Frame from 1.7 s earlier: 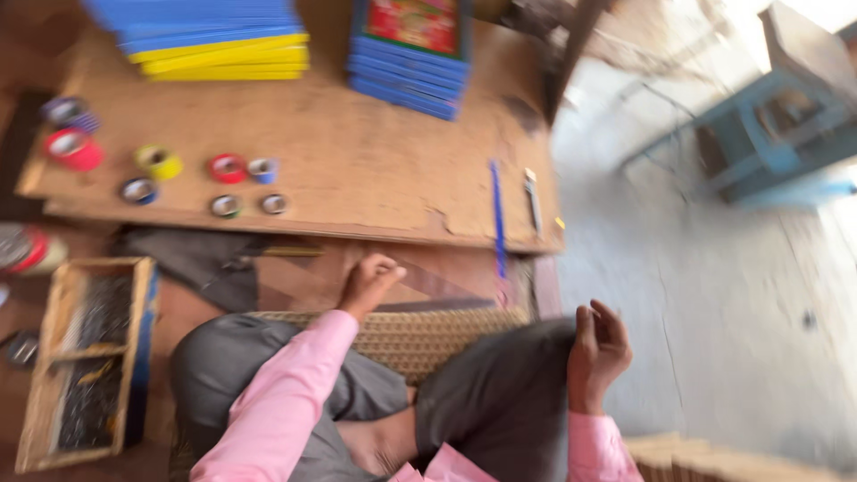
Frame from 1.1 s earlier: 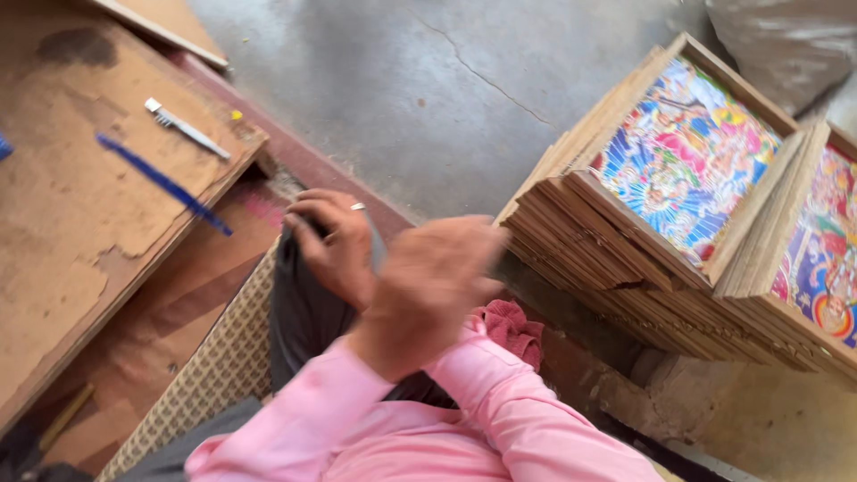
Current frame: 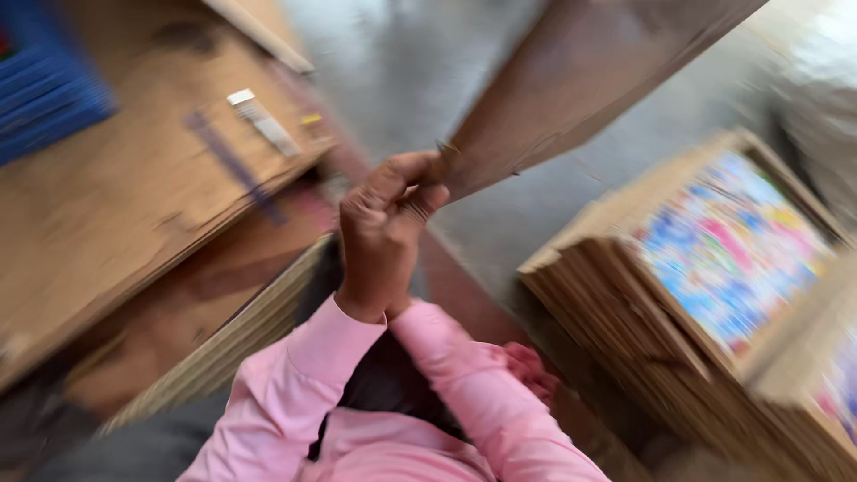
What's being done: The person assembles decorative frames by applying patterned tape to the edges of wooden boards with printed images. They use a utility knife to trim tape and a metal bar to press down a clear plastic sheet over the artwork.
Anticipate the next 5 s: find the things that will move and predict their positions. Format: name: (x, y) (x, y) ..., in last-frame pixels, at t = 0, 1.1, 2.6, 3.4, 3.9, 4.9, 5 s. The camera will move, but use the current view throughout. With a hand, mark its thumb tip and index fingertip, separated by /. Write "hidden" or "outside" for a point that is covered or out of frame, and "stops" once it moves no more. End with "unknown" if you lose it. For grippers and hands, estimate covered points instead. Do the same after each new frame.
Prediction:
wooden frame with colorful deity print: (589, 74) outside (41, 273) (54, 268) (19, 272) outside outside
blue patterned strip: (234, 166) (234, 166) (224, 147) stops
left hand: (440, 188)/(441, 160) (103, 273)/(71, 263) (115, 336)/(76, 334) (99, 339)/(21, 359) (114, 330)/(94, 319) (38, 374)/outside (36, 376)/outside
right hand: (353, 222)/(348, 214) (203, 218)/(187, 216) (272, 182)/(270, 160) (212, 240)/(223, 221) (211, 223)/(211, 218) (190, 221)/(176, 206) (186, 236)/(175, 205)

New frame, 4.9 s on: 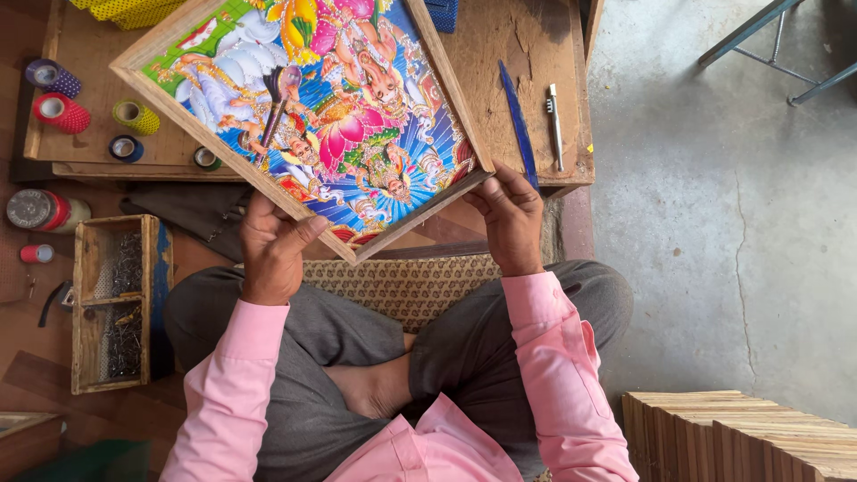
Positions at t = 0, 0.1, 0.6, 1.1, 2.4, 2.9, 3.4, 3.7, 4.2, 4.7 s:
wooden frame with colorful deity print: (315, 107) (317, 115) (371, 156) (384, 146) (269, 160) (269, 160) (269, 160) (269, 160) (330, 123) (287, 108)
flat metal file: hidden hidden hidden hidden hidden hidden outside (430, 164) (463, 192) (436, 186)
left hand: (324, 220)/(299, 173) (325, 222)/(301, 173) (305, 200)/(310, 173) (316, 173)/(329, 157) outside unknown
right hand: (491, 182)/(485, 160) (476, 189)/(485, 158) (489, 185)/(495, 160) (501, 179)/(500, 175) unknown

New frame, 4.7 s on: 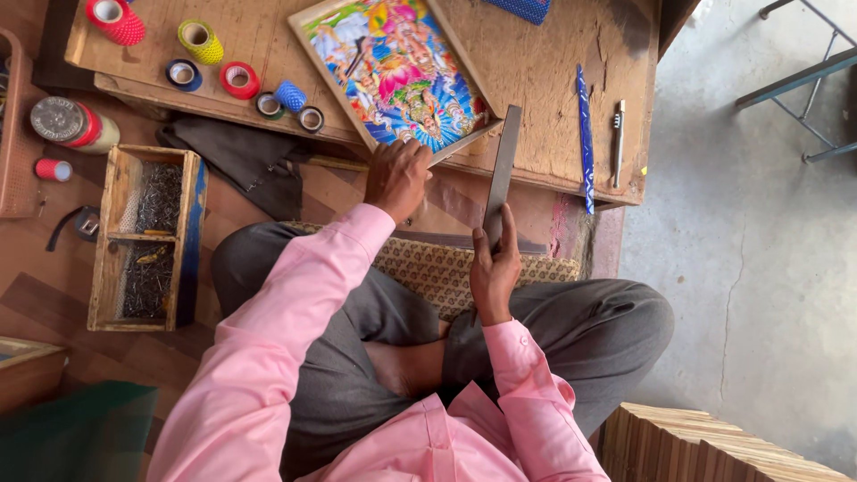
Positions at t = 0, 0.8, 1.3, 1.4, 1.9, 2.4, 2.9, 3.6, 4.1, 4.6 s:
wooden frame with colorful deity print: (392, 74) (393, 53) (393, 56) (395, 54) (395, 54) (392, 60) (398, 56) stops
flat metal file: (501, 181) (510, 113) (493, 131) (511, 106) (510, 111) (512, 113) (516, 111) (479, 170) stops
left hand: (432, 172)/(425, 162) (460, 166)/(486, 76) stops
right hand: (479, 232)/(506, 207) (492, 167)/(511, 136) (481, 185)/(498, 155) (493, 161)/(509, 130) (494, 166)/(511, 136) (496, 169)/(511, 137) (498, 163)/(513, 132) (471, 217)/(488, 183) (476, 209)/(494, 179) (477, 215)/(495, 182)

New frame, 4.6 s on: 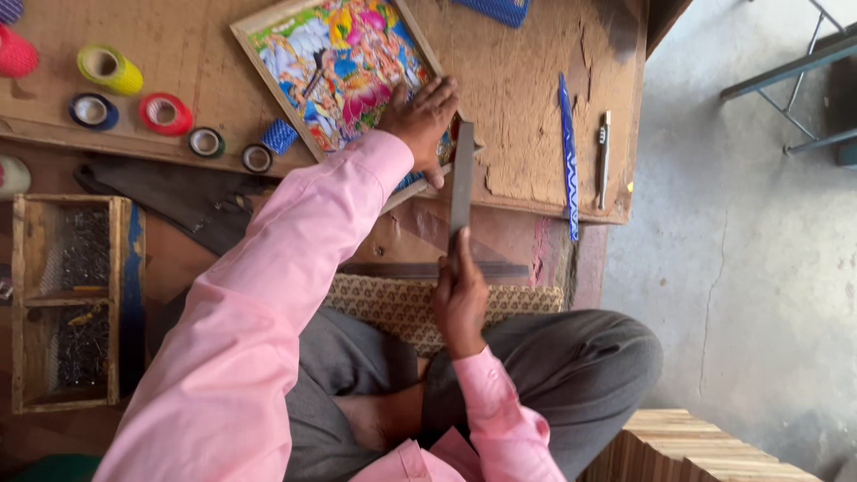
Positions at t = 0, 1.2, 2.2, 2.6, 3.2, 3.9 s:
flat metal file: (459, 202) (489, 138) (493, 136) (468, 176) (464, 203) (455, 210)
right hand: (453, 252)/(472, 218) (473, 198)/(489, 164) (478, 193)/(492, 162) (457, 235)/(473, 200) (450, 259)/(470, 226) (450, 258)/(467, 224)

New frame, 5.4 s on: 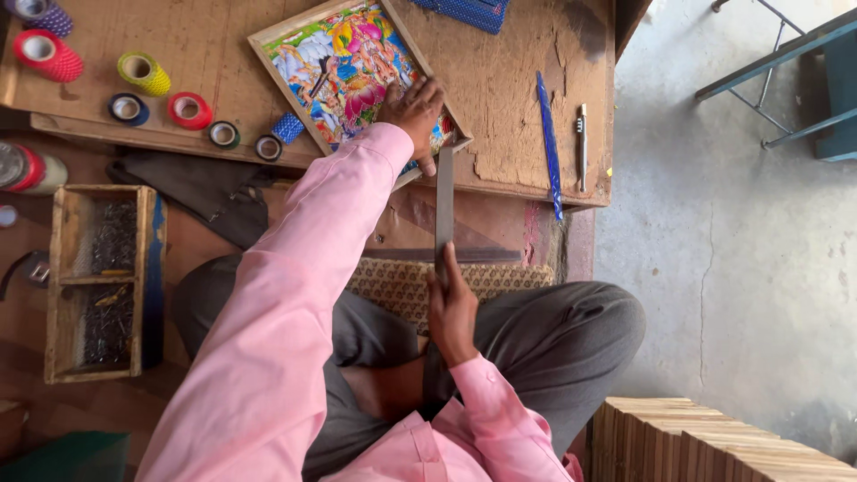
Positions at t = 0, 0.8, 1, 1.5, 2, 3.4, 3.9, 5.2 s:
wooden frame with colorful deity print: (356, 86) (375, 104) (385, 88) (609, 92) (749, 251) (654, 153) (470, 181) (422, 135)
flat metal file: (443, 221) (443, 243) (447, 237) (437, 221) stops
left hand: (427, 172)/(442, 84) (376, 177)/(373, 176) (373, 195)/(370, 185) (482, 148)/(486, 115) (648, 201)/(687, 163) (417, 233)/(390, 181) (354, 203)/(364, 191) (254, 96)/(257, 74)
right hand: (436, 274)/(454, 242) (426, 246)/(458, 227) (435, 242)/(466, 222) (497, 210)/(526, 198) (764, 318)/(782, 310) (743, 228)/(718, 193) (599, 172)/(568, 150) (465, 183)/(450, 204)

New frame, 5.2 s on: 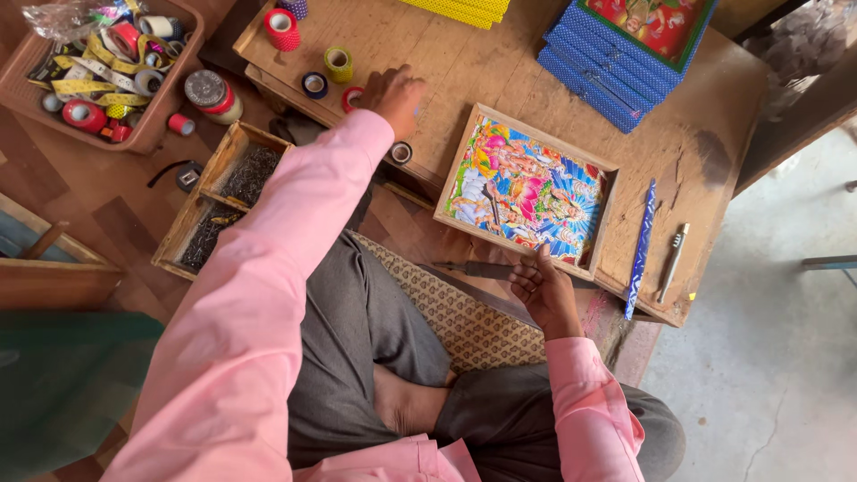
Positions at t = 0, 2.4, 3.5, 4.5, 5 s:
clear sheet: hidden outside (527, 188) stops
left hand: (408, 109)/(419, 94) outside (459, 241)/(454, 184) (455, 232)/(455, 190) (456, 231)/(455, 189)
right hand: (549, 248)/(527, 261) (488, 284)/(485, 273) (602, 244)/(596, 231) (555, 267)/(582, 250) (557, 267)/(585, 253)

